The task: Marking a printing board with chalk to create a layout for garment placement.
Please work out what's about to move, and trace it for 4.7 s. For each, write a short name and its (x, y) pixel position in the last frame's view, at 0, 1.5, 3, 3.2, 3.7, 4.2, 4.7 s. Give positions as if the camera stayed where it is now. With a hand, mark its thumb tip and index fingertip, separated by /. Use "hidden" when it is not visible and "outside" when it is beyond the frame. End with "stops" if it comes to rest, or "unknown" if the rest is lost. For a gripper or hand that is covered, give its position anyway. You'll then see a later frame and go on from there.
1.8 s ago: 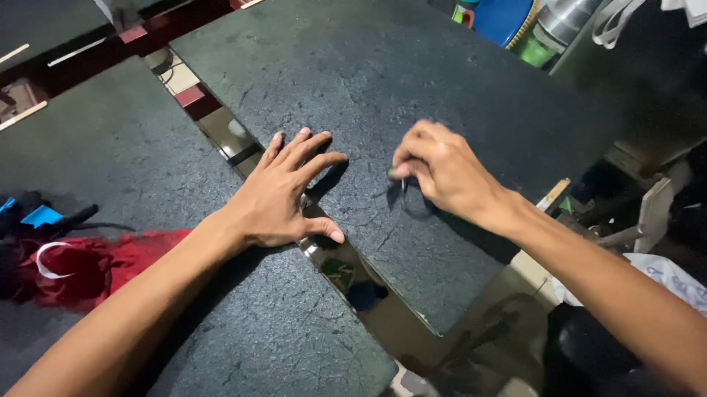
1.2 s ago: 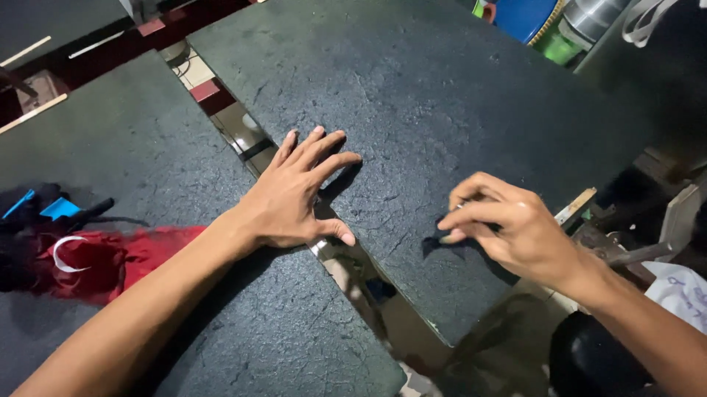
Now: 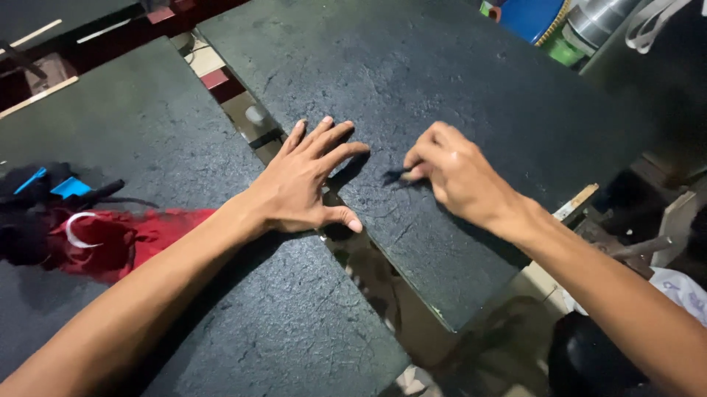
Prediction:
small black rag: (411, 176) (423, 191) (440, 155) (428, 260) (466, 156) (431, 202) (412, 245)
right hand: (426, 166)/(412, 171) (424, 178)/(426, 190) (439, 134)/(433, 143) (431, 235)/(418, 256) (465, 141)/(467, 142) (428, 183)/(422, 192) (413, 227)/(406, 239)

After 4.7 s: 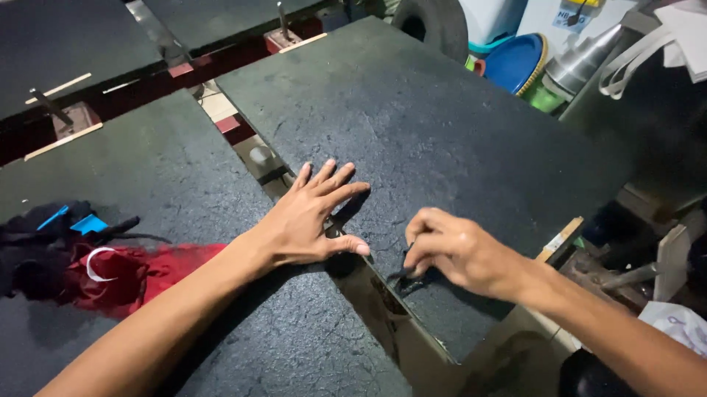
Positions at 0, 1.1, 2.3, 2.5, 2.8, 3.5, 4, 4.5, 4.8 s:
small black rag: (414, 276) (458, 177) (447, 167) (434, 177) (418, 182) (433, 191) (453, 184) (437, 239) (444, 249)
left hand: (372, 256)/(368, 184) (427, 229)/(407, 184) (439, 178)/(426, 172) (412, 170)/(417, 157) (404, 175)/(412, 156) (409, 162)/(421, 167) (429, 175)/(445, 156) (346, 146)/(338, 122) (345, 143)/(336, 121)
right hand: (415, 258)/(408, 269) (463, 156)/(465, 168) (451, 188)/(461, 168) (462, 168)/(479, 161) (466, 170)/(461, 154) (455, 168)/(454, 184) (465, 174)/(458, 146) (445, 266)/(437, 249) (464, 258)/(441, 264)

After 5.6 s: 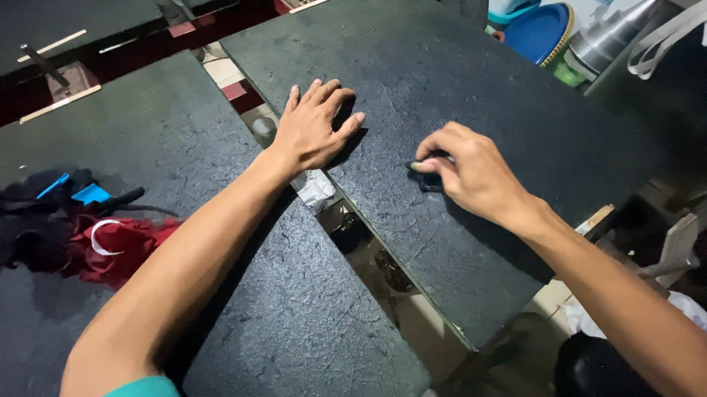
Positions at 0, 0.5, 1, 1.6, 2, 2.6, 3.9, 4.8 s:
small black rag: (431, 174) (414, 192) (439, 223) (448, 234) (403, 173) (408, 182) (445, 144) (472, 149)
left hand: (363, 116)/(354, 96) (364, 115)/(352, 92) (364, 113)/(353, 91) (363, 112)/(352, 93) (365, 114)/(355, 94) (369, 111)/(355, 104) (377, 153)/(375, 148) (382, 137)/(378, 141)
right hand: (426, 162)/(422, 161) (411, 188)/(410, 192) (439, 241)/(432, 240) (452, 250)/(444, 252) (402, 159)/(396, 164) (398, 171)/(400, 175) (443, 142)/(441, 130) (375, 211)/(380, 213)

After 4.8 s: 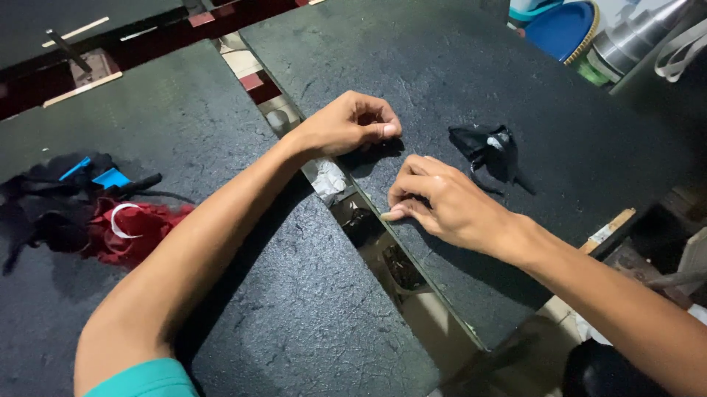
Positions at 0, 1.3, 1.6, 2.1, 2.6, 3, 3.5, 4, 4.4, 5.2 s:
left hand: (401, 132)/(397, 136) (404, 129)/(397, 134) (400, 125)/(395, 132) (405, 124)/(400, 134) (404, 125)/(397, 136) (404, 127)/(397, 134) (479, 157)/(468, 153) (473, 139)/(459, 156) (471, 147)/(469, 143) (269, 61)/(246, 64)
right hand: (391, 206)/(396, 208) (392, 200)/(398, 210) (423, 191)/(431, 206) (437, 191)/(444, 203) (437, 189)/(437, 200) (469, 160)/(471, 175) (487, 129)/(466, 152) (507, 152)/(464, 144) (609, 170)/(591, 134) (546, 242)/(537, 207)

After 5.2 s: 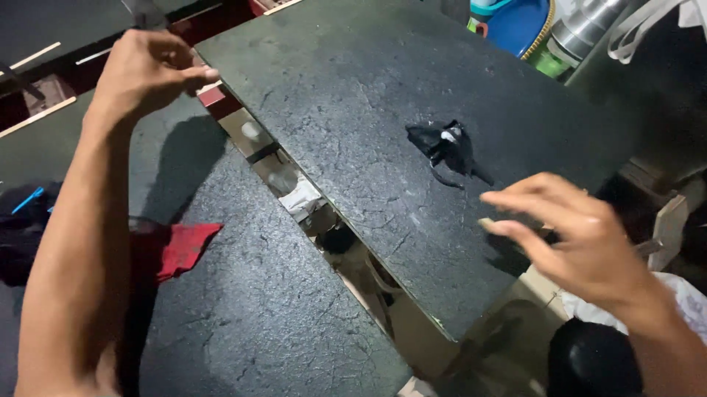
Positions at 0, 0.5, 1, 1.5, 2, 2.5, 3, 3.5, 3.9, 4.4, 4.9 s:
left hand: (219, 76)/(196, 81) (163, 125)/(168, 113) (315, 125)/(320, 130) (361, 130)/(360, 129) (383, 144)/(397, 139) (378, 132)/(386, 130) (363, 108)/(377, 110) (369, 113)/(376, 114) (363, 116)/(378, 107) (331, 100)/(342, 88) (336, 104)/(347, 89)
right hand: (496, 231)/(484, 198) (413, 204)/(398, 197) (406, 189)/(404, 195) (402, 197)/(406, 198) (407, 198)/(407, 197) (392, 201)/(390, 199) (399, 187)/(402, 196) (416, 191)/(418, 208) (389, 147)/(397, 159) (383, 147)/(379, 152) (384, 134)/(379, 124)

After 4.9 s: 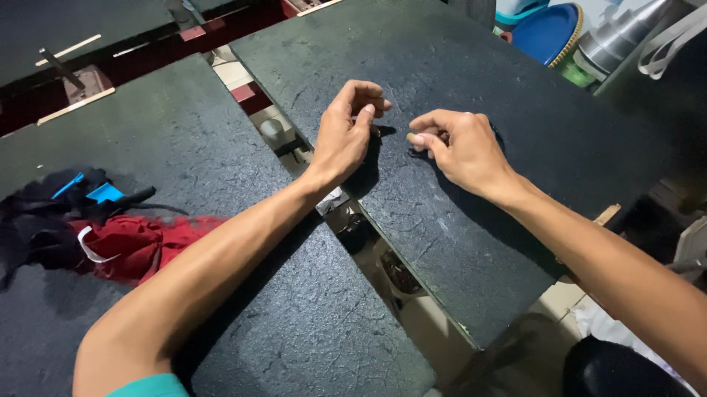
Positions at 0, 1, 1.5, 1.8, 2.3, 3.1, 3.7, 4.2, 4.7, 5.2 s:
small black rag: (496, 140) (490, 196) (497, 212) (490, 209) (481, 188) (491, 212) (505, 197) (511, 242) (472, 217) (522, 252)
left hand: (370, 106)/(382, 91) (414, 143)/(400, 147) (406, 133)/(399, 143) (406, 134)/(397, 144) (409, 136)/(402, 142) (404, 140)/(399, 143) (408, 148)/(403, 148) (414, 150)/(405, 146) stops
right hand: (416, 137)/(410, 127) (516, 235)/(476, 206) (491, 239)/(487, 221) (488, 239)/(468, 233) (469, 212)/(456, 213) (474, 223)/(460, 221) (503, 188)/(494, 178) (490, 261)/(465, 215) (467, 203)/(448, 202) (490, 272)/(474, 251)

